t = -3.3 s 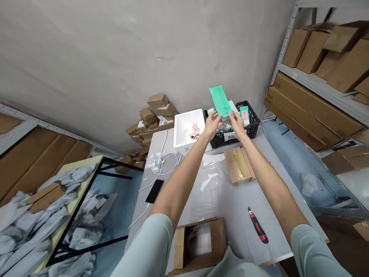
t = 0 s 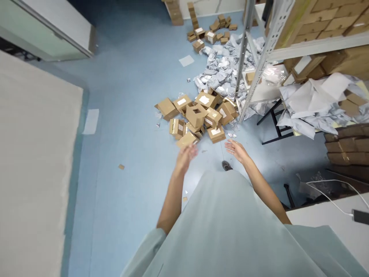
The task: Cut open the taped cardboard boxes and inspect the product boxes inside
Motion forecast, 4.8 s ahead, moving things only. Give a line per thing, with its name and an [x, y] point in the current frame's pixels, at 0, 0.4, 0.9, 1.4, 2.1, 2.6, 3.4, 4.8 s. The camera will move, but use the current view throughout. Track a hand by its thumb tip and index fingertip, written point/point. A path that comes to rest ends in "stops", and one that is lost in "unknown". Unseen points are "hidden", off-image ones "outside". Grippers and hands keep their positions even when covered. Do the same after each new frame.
left hand: [193, 142]/[193, 144] [218, 182]/[217, 181] [277, 256]/[270, 246] outside outside outside outside outside/[348, 272]
right hand: [229, 139]/[228, 141] [253, 194]/[251, 190] outside outside outside outside outside outside

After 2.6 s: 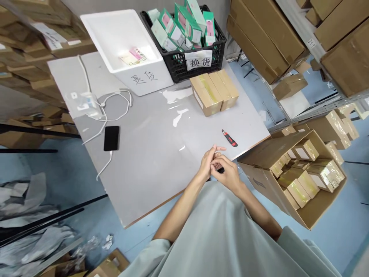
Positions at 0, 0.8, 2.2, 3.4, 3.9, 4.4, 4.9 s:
taped cardboard box with white label: [225, 88] [223, 83] [187, 159] [187, 162] stops
left hand: [218, 141]/[225, 151] [217, 100]/[220, 106] [167, 162]/[165, 159] [169, 172]/[170, 169] [171, 177]/[174, 173] [165, 175]/[167, 169] [167, 178]/[165, 168]
right hand: [212, 165]/[209, 166] [221, 106]/[227, 93] [205, 175]/[199, 158] [202, 159]/[206, 153] [212, 160]/[210, 161] [212, 157]/[207, 157] [211, 156]/[209, 156]

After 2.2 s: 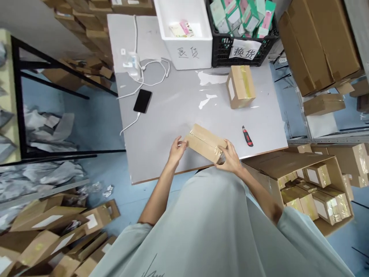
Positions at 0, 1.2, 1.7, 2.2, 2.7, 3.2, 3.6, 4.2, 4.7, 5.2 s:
taped cardboard box with white label: [206, 143] [204, 146] [204, 146] [203, 145] [204, 146] [203, 144] [202, 146] [202, 144] [199, 147] [202, 145]
left hand: [187, 140]/[185, 137] [185, 149]/[186, 147] [184, 154]/[187, 152] [181, 151]/[184, 146] [182, 154]/[182, 145] [185, 158]/[186, 147] [183, 155]/[182, 146] [180, 157]/[183, 149] [178, 150]/[181, 145] [182, 146]/[185, 148]
right hand: [217, 163]/[217, 146] [219, 148]/[222, 144] [227, 153]/[223, 153] [229, 149]/[223, 148] [228, 148]/[224, 147] [221, 156]/[218, 150] [222, 154]/[219, 148] [221, 157]/[218, 152] [219, 149]/[217, 144] [217, 153]/[216, 145]

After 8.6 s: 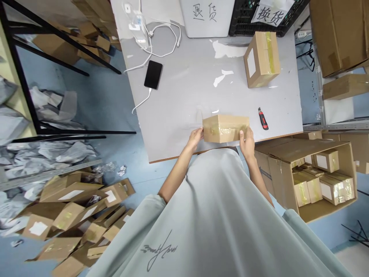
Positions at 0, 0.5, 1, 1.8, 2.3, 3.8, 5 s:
taped cardboard box with white label: [225, 129] [225, 127] [221, 126] [236, 125] [231, 122] stops
red and black utility knife: [263, 119] [263, 119] [263, 119] [263, 119] [256, 111] [255, 119] [229, 124]
left hand: [203, 126]/[207, 130] [211, 128]/[209, 128] [200, 125]/[200, 127] [218, 127]/[216, 126] [221, 111]/[214, 107] [240, 103]/[235, 99] [224, 131]/[216, 110]
right hand: [240, 131]/[245, 124] [240, 128]/[239, 119] [235, 127]/[232, 121] [257, 123]/[251, 119] [259, 103]/[256, 101] [257, 116]/[260, 114] [223, 125]/[228, 126]

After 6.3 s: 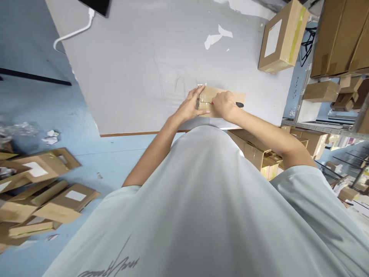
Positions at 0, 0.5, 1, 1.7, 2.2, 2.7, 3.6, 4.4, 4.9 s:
taped cardboard box with white label: [220, 102] [221, 103] [219, 104] [200, 102] [220, 104] stops
red and black utility knife: [222, 103] [250, 110] [249, 110] [238, 111] [244, 105] [228, 110] [205, 111] [203, 113] [205, 118]
left hand: [210, 114]/[204, 85] [213, 107]/[203, 86] [212, 94]/[200, 84] [177, 87]/[169, 83] unknown
right hand: [198, 101]/[203, 106] [244, 109]/[246, 111] [242, 110]/[243, 112] [232, 104]/[230, 108] [236, 103]/[236, 105] [225, 111]/[224, 108] [205, 115]/[207, 109] [204, 117]/[206, 114] [208, 122]/[208, 121]

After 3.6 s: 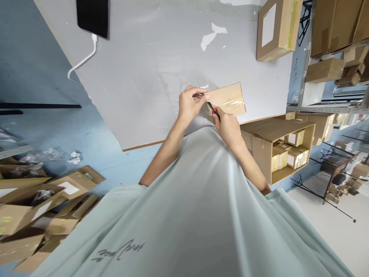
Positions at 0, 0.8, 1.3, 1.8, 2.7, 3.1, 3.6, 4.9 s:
red and black utility knife: [214, 112] [213, 114] [215, 118] [213, 115] [248, 110] [245, 104] [244, 102] [251, 118]
left hand: [209, 96]/[207, 93] [207, 94]/[207, 92] [206, 96]/[206, 93] [207, 95]/[205, 94] [235, 97]/[231, 92] [242, 104]/[240, 98] [245, 103]/[241, 98] [239, 107]/[237, 99]
right hand: [215, 115]/[215, 109] [215, 117]/[215, 115] [219, 122]/[217, 121] [220, 122]/[212, 123] [250, 113]/[244, 108] [247, 107]/[243, 99] [246, 105]/[245, 97] [252, 120]/[248, 117]

